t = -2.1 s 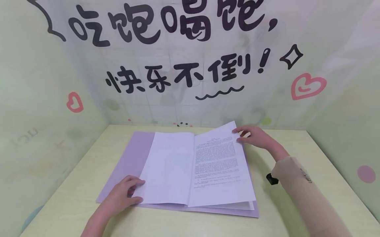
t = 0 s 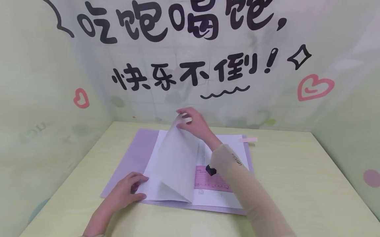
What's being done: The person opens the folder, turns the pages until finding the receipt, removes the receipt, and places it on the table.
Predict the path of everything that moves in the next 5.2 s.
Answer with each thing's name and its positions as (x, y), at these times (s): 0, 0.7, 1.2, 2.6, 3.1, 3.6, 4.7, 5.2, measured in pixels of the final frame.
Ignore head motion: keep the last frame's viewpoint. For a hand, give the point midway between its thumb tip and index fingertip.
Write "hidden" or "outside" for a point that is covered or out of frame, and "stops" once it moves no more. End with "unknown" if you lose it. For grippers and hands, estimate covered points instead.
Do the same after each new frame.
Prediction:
white printed page: (178, 162) (168, 167) (168, 168) (169, 168) (169, 168) (169, 167) stops
right hand: (171, 118) (159, 135) (159, 144) (159, 152) (159, 152) (159, 152) (185, 142) (209, 150)

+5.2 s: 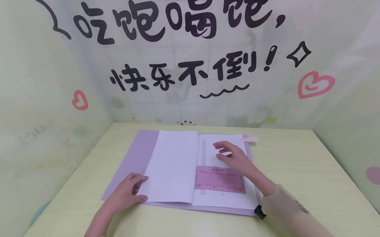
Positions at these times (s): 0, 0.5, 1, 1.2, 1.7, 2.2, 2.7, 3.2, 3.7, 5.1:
pink paper receipt: (220, 179) (220, 179) (220, 179) (220, 179) (221, 178) (221, 177) (221, 179) (221, 178) (225, 173) (265, 160)
right hand: (209, 150) (227, 165) (233, 176) (234, 178) (235, 179) (235, 178) (234, 176) (234, 178) (239, 173) (278, 159)

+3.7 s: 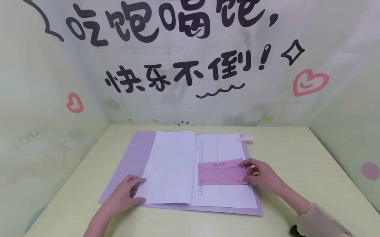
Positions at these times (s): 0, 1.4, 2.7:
pink paper receipt: (222, 172) (261, 158) (276, 158)
right hand: (236, 172) (274, 157) (288, 159)

